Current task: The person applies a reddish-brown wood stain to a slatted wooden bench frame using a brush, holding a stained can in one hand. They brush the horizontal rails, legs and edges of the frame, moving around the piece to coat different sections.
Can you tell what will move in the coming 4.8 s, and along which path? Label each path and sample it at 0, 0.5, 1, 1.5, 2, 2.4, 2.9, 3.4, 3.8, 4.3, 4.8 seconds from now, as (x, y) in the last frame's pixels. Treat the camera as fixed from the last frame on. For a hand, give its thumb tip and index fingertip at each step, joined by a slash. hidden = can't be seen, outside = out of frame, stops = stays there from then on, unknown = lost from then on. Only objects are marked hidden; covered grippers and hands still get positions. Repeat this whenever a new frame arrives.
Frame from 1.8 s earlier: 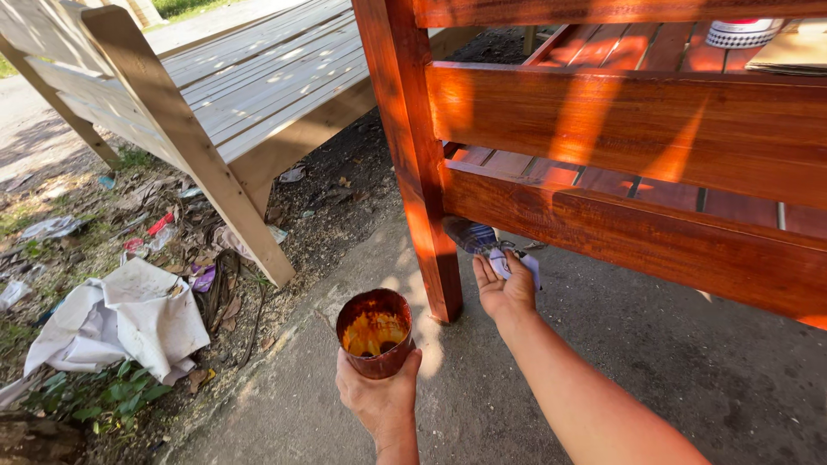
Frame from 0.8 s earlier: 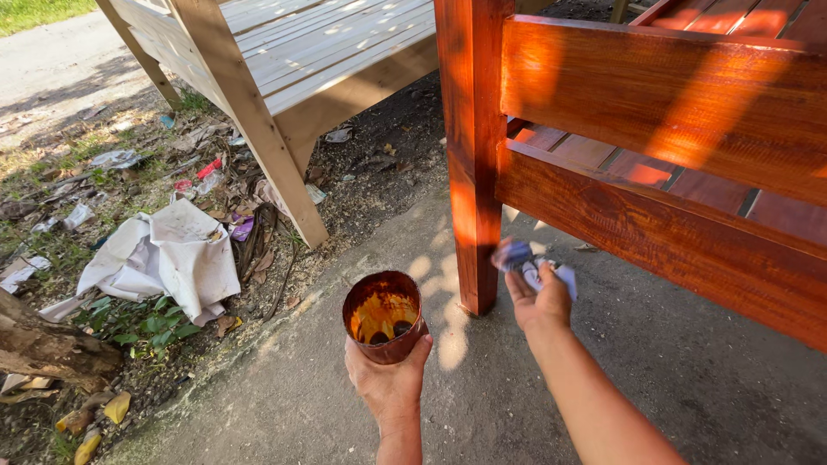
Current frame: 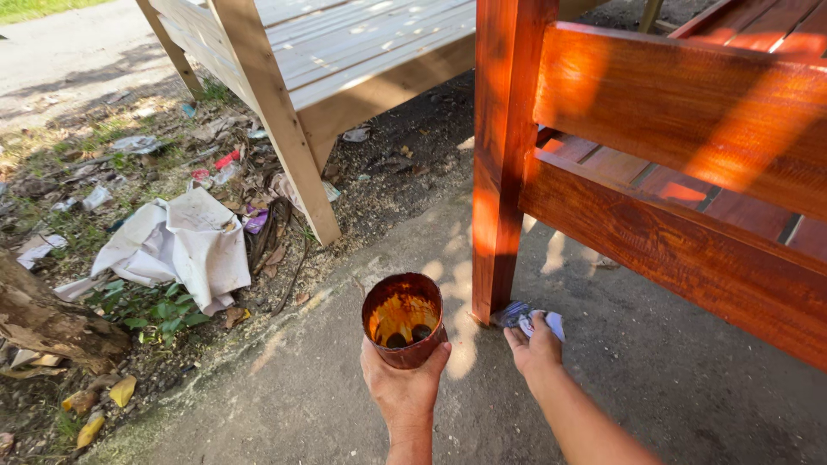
stained open can: (403, 319) (410, 316) (422, 282) (427, 201) (412, 104) outside hidden outside outside hidden hidden
cloth-wrapped brush: (525, 320) (565, 189) (553, 258) (549, 226) (575, 89) outside outside outside hidden hidden hidden
left hand: (447, 347)/(388, 325) (456, 343)/(394, 322) (467, 309)/(395, 289) (483, 222)/(419, 197) (494, 132)/(384, 107) outside unknown
right hand: (537, 300)/(526, 303) (592, 187)/(575, 181) (575, 254)/(567, 252) (569, 209)/(563, 211) (616, 66)/(592, 75) outside outside outside unknown

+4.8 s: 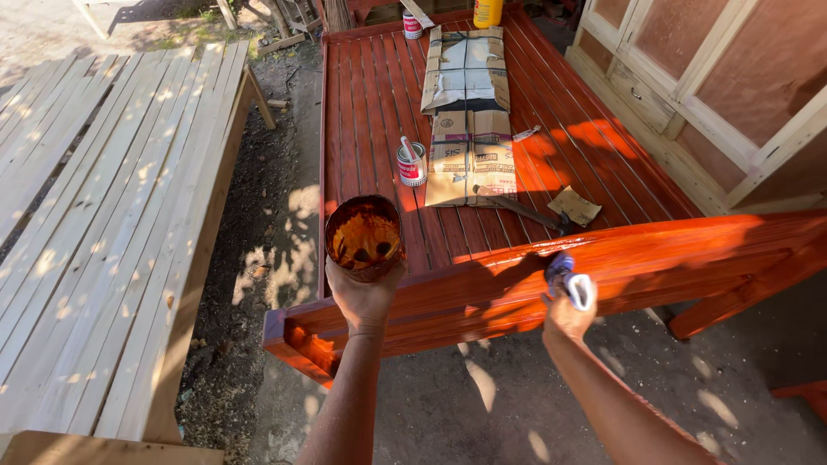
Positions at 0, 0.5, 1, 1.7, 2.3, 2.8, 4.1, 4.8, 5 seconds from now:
stained open can: (363, 238) (228, 267) (226, 262) (458, 253) (585, 275) (597, 259) (233, 235) (249, 232) (273, 220)
cloth-wrapped brush: (569, 279) (365, 317) (331, 309) (602, 251) (640, 271) (619, 290) (359, 255) (328, 282) (348, 282)
left hand: (402, 262)/(346, 240) (270, 291)/(214, 271) (271, 282)/(212, 263) (483, 286)/(451, 242) (593, 301)/(562, 235) (600, 297)/(585, 239) (265, 243)/(225, 233) (277, 240)/(245, 235) (300, 234)/(262, 221)
right hand: (558, 271)/(581, 264) (352, 309)/(361, 308) (322, 306)/(330, 294) (600, 243)/(606, 239) (633, 286)/(622, 272) (610, 297)/(604, 280) (353, 240)/(362, 240) (323, 268)/(327, 274) (345, 269)/(350, 273)

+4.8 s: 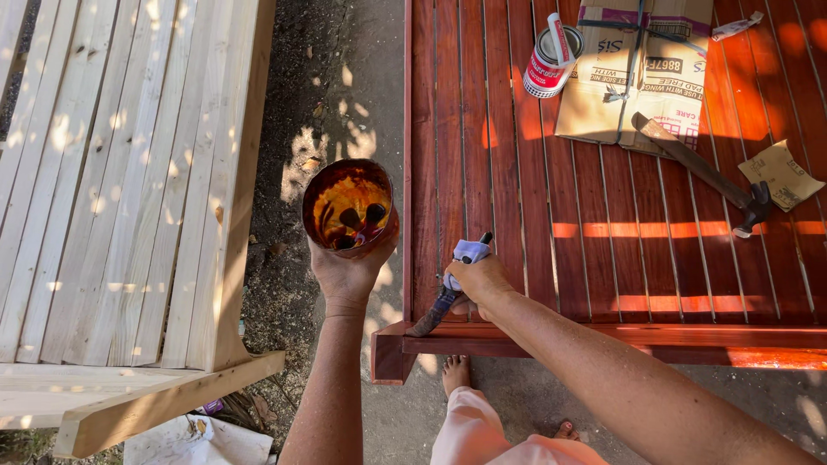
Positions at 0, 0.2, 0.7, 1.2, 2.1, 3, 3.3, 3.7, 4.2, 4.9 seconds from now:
stained open can: (348, 207) (387, 191) (526, 177) (693, 162) outside outside outside outside outside outside
cloth-wrapped brush: (451, 283) (477, 282) (596, 278) (758, 283) outside outside outside outside outside outside
left hand: (394, 231)/(337, 204) (430, 224)/(367, 190) (569, 214)/(504, 175) (731, 204)/(666, 159) outside outside outside outside outside outside
right hand: (446, 262)/(448, 266) (474, 263)/(477, 265) (589, 263)/(588, 269) (749, 256)/(744, 266) outside outside outside outside outside outside

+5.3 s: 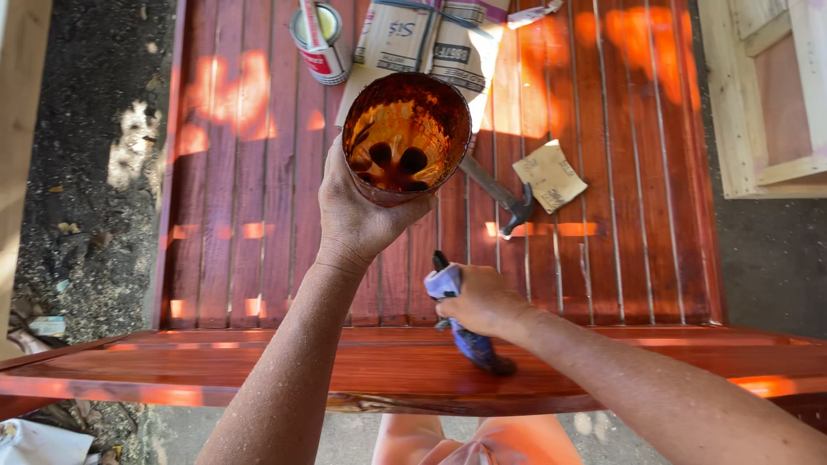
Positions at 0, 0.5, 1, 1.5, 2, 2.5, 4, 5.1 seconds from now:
stained open can: (406, 137) (297, 144) (420, 165) (481, 230) (492, 237) (471, 225) (445, 198) (377, 187)
cloth-wrapped brush: (464, 316) (345, 297) (543, 296) (692, 244) (520, 250) (577, 226) (651, 314) (596, 297)
left hand: (430, 196)/(373, 129) (339, 200)/(269, 141) (436, 221)/(385, 149) (476, 270)/(446, 188) (502, 281)/(484, 203) (469, 279)/(440, 191) (446, 249)/(419, 176) (388, 239)/(350, 170)
right hand: (440, 308)/(446, 297) (333, 282)/(344, 271) (527, 286)/(529, 265) (661, 286)/(661, 254) (503, 264)/(496, 239) (553, 243)/(555, 216) (639, 307)/(624, 295) (588, 293)/(582, 271)

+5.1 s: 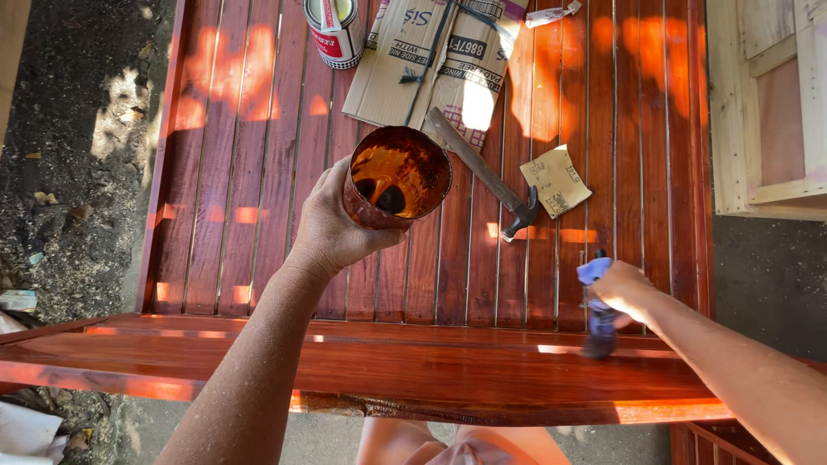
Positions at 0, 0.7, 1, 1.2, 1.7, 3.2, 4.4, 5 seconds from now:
stained open can: (397, 177) (355, 175) (360, 172) (388, 169) (461, 173) (611, 182) (636, 176) (515, 162)
cloth-wrapped brush: (598, 304) (384, 297) (446, 305) (544, 307) (573, 313) (756, 328) (790, 320) (556, 322)
left hand: (405, 232)/(369, 157) (363, 227)/(326, 159) (371, 227)/(332, 157) (396, 227)/(361, 153) (459, 228)/(433, 147) (604, 237)/(587, 163) (635, 233)/(610, 160) (508, 217)/(492, 137)
right hand: (591, 299)/(585, 277) (376, 288)/(383, 275) (440, 288)/(446, 281) (539, 290)/(538, 268) (567, 304)/(558, 288) (746, 319)/(759, 315) (779, 320)/(778, 308) (546, 328)/(537, 309)

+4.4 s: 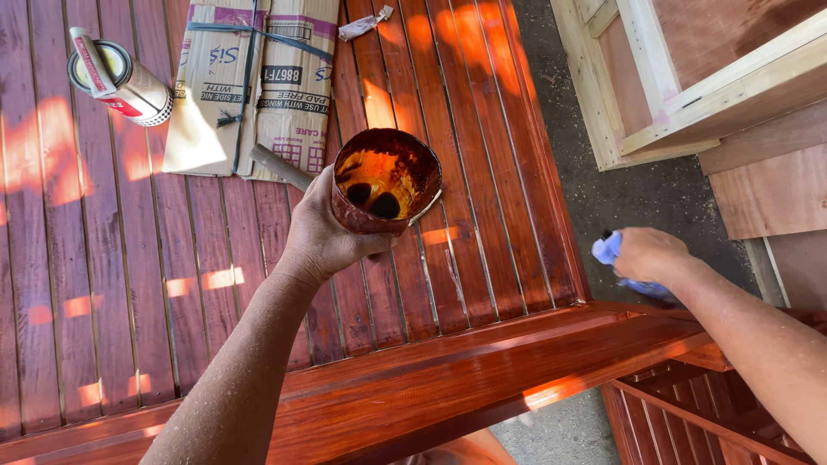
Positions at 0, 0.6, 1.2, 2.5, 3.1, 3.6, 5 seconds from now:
stained open can: (385, 181) (246, 198) outside outside outside outside outside
cloth-wrapped brush: (627, 267) (414, 329) (151, 394) (222, 372) outside (2, 404) (177, 392)
left hand: (396, 240)/(362, 170) (256, 257)/(218, 177) (11, 293)/outside outside outside outside outside
right hand: (616, 270)/(618, 257) (403, 338)/(397, 320) (132, 404)/(143, 381) (204, 374)/(220, 366) outside outside/(8, 377) (160, 384)/(174, 372)

